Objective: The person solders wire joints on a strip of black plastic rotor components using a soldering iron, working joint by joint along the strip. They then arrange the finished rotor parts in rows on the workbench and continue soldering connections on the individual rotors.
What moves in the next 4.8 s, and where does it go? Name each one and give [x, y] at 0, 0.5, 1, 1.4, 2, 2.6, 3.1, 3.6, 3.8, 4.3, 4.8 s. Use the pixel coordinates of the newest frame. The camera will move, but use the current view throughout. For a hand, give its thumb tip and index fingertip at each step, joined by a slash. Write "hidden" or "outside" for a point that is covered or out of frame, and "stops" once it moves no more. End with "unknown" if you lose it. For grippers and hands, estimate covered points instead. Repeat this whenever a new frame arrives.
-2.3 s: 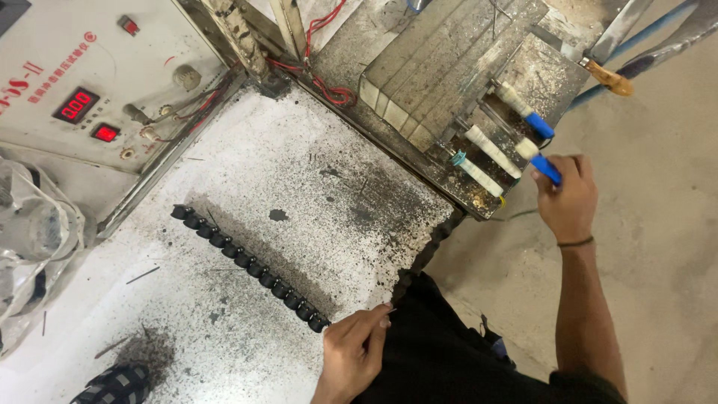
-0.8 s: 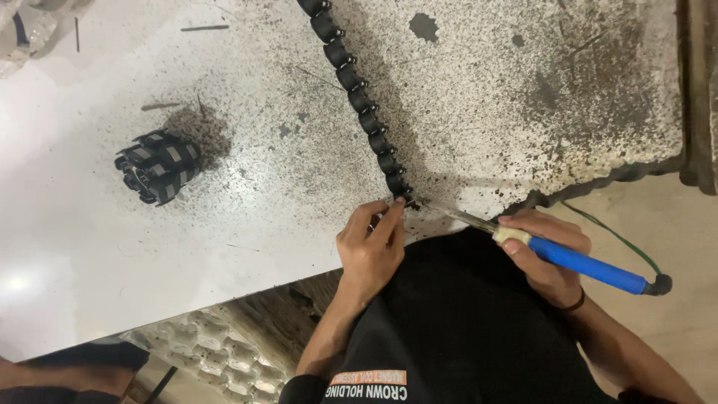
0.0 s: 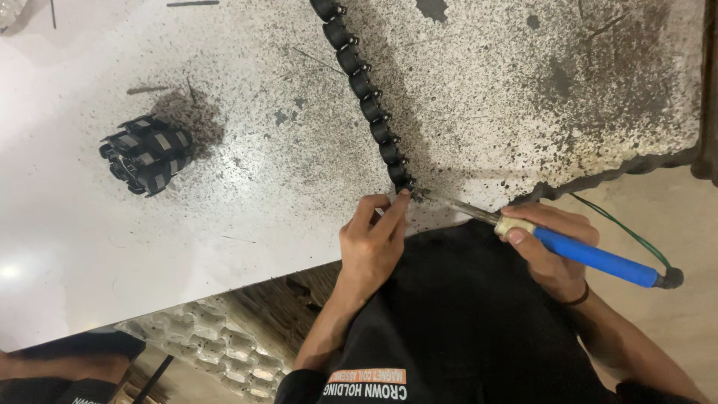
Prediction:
blue-handled soldering iron: [536, 232] [529, 244] [534, 241] [537, 240] [549, 236] [532, 222] [536, 218] [540, 207] [539, 206] [544, 212] [539, 217]
thin silver solder wire: [409, 193] [409, 193] [408, 193] [409, 191] [406, 183] [403, 174] [406, 173] [405, 171] [406, 171] hidden hidden
left hand: [401, 213]/[408, 194] [398, 210]/[406, 193] [398, 208]/[404, 194] [402, 206]/[406, 194] [401, 203]/[401, 196] [395, 191]/[398, 176] stops
right hand: [512, 230]/[507, 208] [506, 241]/[509, 215] [510, 238]/[511, 214] [512, 237]/[513, 212] [523, 233]/[521, 207] [507, 220]/[508, 196] [513, 217]/[509, 196] [518, 208]/[511, 189] [516, 206]/[510, 187] [513, 215]/[512, 191] [513, 216]/[513, 193]

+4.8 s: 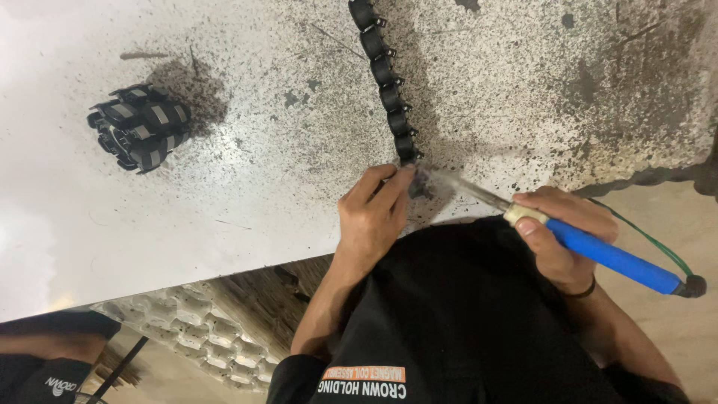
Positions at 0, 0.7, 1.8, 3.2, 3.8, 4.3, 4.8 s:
blue-handled soldering iron: [549, 222] [594, 215] [556, 190] [564, 192] [597, 182] [554, 177] [553, 176]
thin silver solder wire: hidden hidden [416, 144] hidden [390, 293] [406, 121] [411, 121]
left hand: [403, 182]/[409, 169] [404, 188]/[408, 174] [402, 171]/[411, 146] [403, 159]/[409, 147] [511, 371]/[516, 368] [390, 149]/[396, 132] [397, 140]/[401, 124]
right hand: [523, 219]/[523, 196] [561, 213]/[551, 186] [533, 187]/[527, 173] [548, 187]/[540, 170] [573, 176]/[566, 163] [528, 172]/[523, 154] [527, 171]/[520, 152]

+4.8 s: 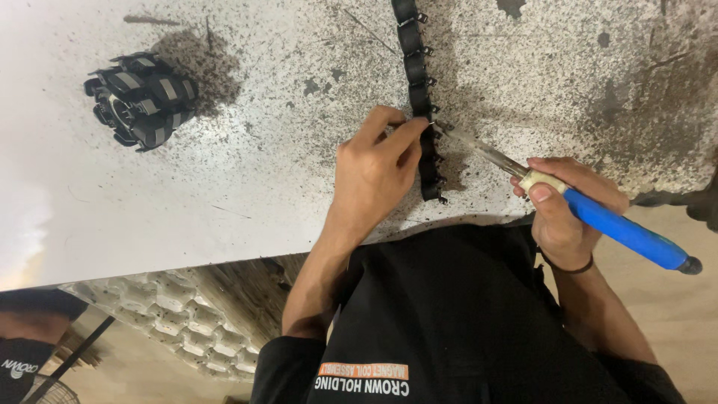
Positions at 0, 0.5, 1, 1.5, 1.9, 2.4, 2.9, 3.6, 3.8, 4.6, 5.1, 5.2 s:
blue-handled soldering iron: [565, 192] [571, 183] [573, 184] [578, 183] [570, 188] [584, 164] [567, 157] [569, 154] [569, 152] [577, 149] stops
thin silver solder wire: [431, 123] [432, 119] [432, 117] hidden hidden hidden [430, 92] [430, 88] [431, 89] [433, 89] [433, 83] [434, 79]
left hand: [414, 141]/[422, 125] [420, 133]/[427, 120] [421, 138]/[427, 122] [416, 136]/[425, 120] [416, 135]/[424, 120] [394, 163]/[393, 145] [408, 114]/[422, 92] [411, 111]/[425, 91] [412, 107]/[425, 88] [417, 105]/[426, 90] stops
right hand: [542, 185]/[533, 165] [547, 176]/[538, 161] [554, 176]/[542, 159] [555, 180]/[543, 161] [545, 181]/[539, 159] [569, 162]/[560, 140] [547, 158]/[546, 132] [549, 152]/[543, 128] [551, 150]/[545, 127] [558, 149]/[550, 126] stops

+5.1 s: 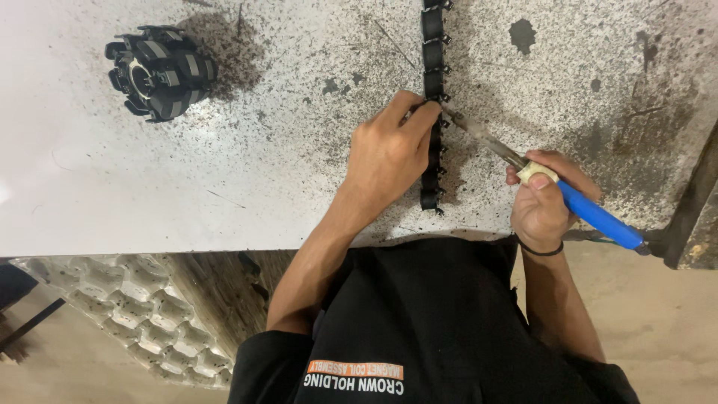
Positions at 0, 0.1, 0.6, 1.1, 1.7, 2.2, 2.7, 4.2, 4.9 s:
blue-handled soldering iron: [558, 181] [559, 179] [567, 152] [559, 154] [563, 151] [565, 150] [564, 148] [576, 106] [579, 106]
thin silver solder wire: [441, 104] [442, 101] [442, 73] [445, 79] [443, 79] [443, 79] hidden [447, 39] [441, 34]
left hand: [424, 120]/[432, 111] [425, 119]/[433, 109] [406, 96]/[432, 70] [426, 93]/[433, 80] [426, 94]/[437, 80] [425, 91]/[436, 80] [423, 88]/[436, 76] [430, 51]/[441, 43] [432, 56]/[441, 43]
right hand: [544, 176]/[538, 156] [544, 177]/[536, 158] [552, 149]/[547, 129] [542, 147]/[538, 128] [545, 145]/[538, 127] [551, 146]/[544, 126] [547, 145]/[540, 124] [557, 99]/[548, 80] [560, 101]/[552, 79]

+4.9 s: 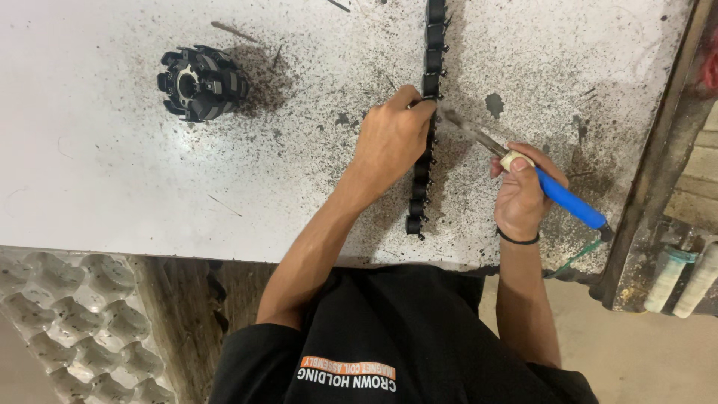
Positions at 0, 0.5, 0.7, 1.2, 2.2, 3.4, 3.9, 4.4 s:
blue-handled soldering iron: [534, 168] [533, 169] [533, 169] [558, 165] [534, 146] [535, 143] [532, 142] [539, 116]
thin silver solder wire: [433, 100] [437, 100] [437, 100] [439, 93] [444, 76] [440, 77] [462, 35] outside
left hand: [424, 114]/[432, 106] [418, 112]/[429, 107] [417, 113]/[429, 106] [421, 107]/[429, 102] [424, 88]/[434, 81] [418, 90]/[432, 81] [420, 87]/[430, 77] [447, 6]/outside
right hand: [520, 162]/[514, 146] [523, 163]/[517, 147] [523, 162]/[516, 146] [544, 157]/[537, 140] [520, 140]/[516, 124] [522, 136]/[517, 122] [519, 137]/[515, 120] [526, 108]/[520, 95]

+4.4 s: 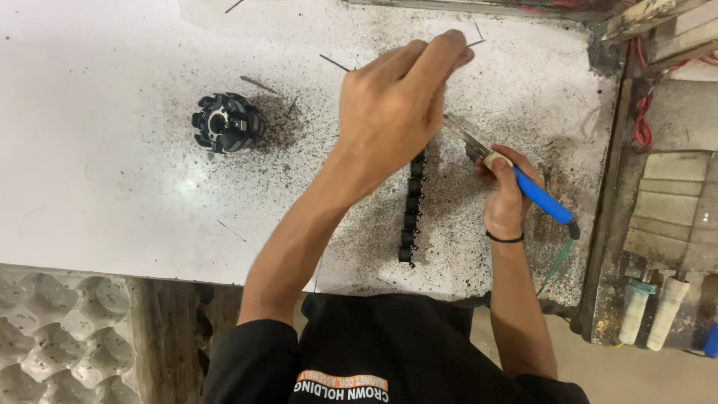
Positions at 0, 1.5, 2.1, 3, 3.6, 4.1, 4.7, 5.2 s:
blue-handled soldering iron: [512, 166] [511, 166] [511, 165] [516, 141] stops
thin silver solder wire: [473, 44] [432, 113] [432, 111] [320, 252] [430, 90] stops
left hand: [432, 78]/[446, 65] [419, 119]/[426, 115] [421, 118]/[426, 114] [437, 52]/[456, 38] [412, 99]/[423, 91] [416, 94]/[420, 96] stops
right hand: [500, 158]/[495, 148] [499, 159]/[493, 148] [501, 158]/[496, 147] [503, 132]/[500, 122] stops

